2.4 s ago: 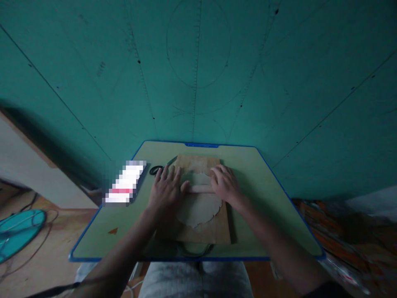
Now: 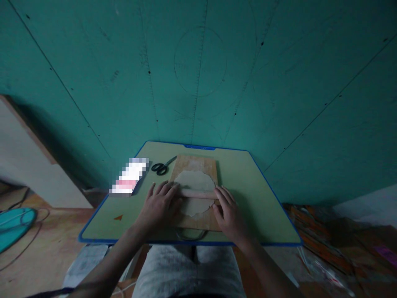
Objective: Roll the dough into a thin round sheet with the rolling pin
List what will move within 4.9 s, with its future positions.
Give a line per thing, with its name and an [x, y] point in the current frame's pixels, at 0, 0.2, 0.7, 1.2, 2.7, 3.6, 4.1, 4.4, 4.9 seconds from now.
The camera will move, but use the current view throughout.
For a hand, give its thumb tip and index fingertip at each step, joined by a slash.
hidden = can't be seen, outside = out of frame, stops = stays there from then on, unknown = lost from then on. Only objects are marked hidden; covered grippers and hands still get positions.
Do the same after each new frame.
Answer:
left hand: [178, 199]/[180, 187] [173, 197]/[174, 186] [173, 198]/[175, 188] [171, 198]/[174, 188] stops
right hand: [216, 204]/[211, 186] [216, 204]/[210, 188] [217, 198]/[213, 186] [212, 201]/[213, 182] [214, 201]/[213, 179] [220, 207]/[211, 204] stops

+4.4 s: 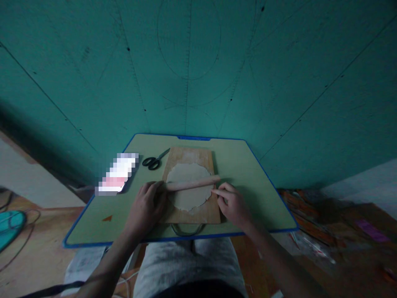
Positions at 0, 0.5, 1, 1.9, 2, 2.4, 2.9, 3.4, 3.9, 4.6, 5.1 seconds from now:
right hand: [220, 196]/[209, 192] [219, 194]/[210, 195] [221, 190]/[218, 189] [224, 184]/[222, 184] [224, 183]/[221, 183] [221, 184]/[218, 180] [225, 183]/[220, 178] [225, 183]/[222, 178] [224, 187]/[223, 180] [226, 185]/[226, 183] [225, 186]/[226, 184]

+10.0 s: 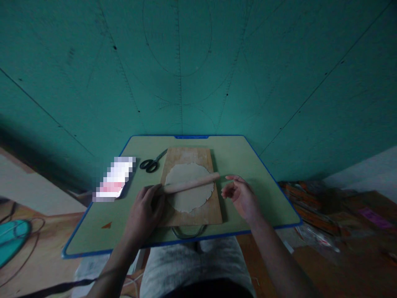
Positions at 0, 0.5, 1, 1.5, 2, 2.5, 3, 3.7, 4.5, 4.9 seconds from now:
right hand: [232, 181]/[228, 179] [230, 182]/[229, 183] [241, 177]/[242, 185] [292, 175]/[290, 170] [237, 198]/[229, 185] [255, 177]/[255, 168] unknown

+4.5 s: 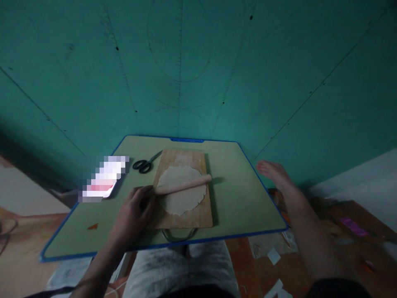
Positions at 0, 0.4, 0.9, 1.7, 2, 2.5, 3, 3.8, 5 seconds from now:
wooden rolling pin: [182, 185] [182, 184] [174, 196] [172, 189] [173, 190] [180, 190] [185, 179] [185, 175] [180, 175]
left hand: [153, 197]/[153, 189] [150, 193]/[148, 188] [146, 215]/[145, 211] [154, 208]/[158, 190] [155, 209]/[157, 190] [161, 197]/[164, 182] [181, 165]/[177, 156] [182, 165]/[177, 157] [172, 168]/[169, 159]

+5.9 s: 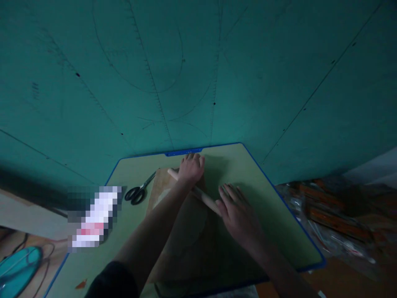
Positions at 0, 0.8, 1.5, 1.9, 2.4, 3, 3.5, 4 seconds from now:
wooden rolling pin: [197, 192] [192, 192] [188, 205] [173, 223] [189, 220] [191, 235] [200, 227] [212, 226]
left hand: [203, 157]/[200, 159] [193, 160]/[192, 163] [182, 183]/[179, 174] [151, 227]/[152, 219] [177, 227]/[172, 221] [187, 259]/[177, 229] outside/[207, 264] outside/[253, 285]
right hand: [216, 202]/[214, 189] [207, 215]/[201, 197] [234, 198]/[233, 195] [207, 218]/[199, 210] [198, 182]/[195, 179] [215, 210]/[211, 192] [193, 194]/[191, 178] [201, 191]/[195, 178]

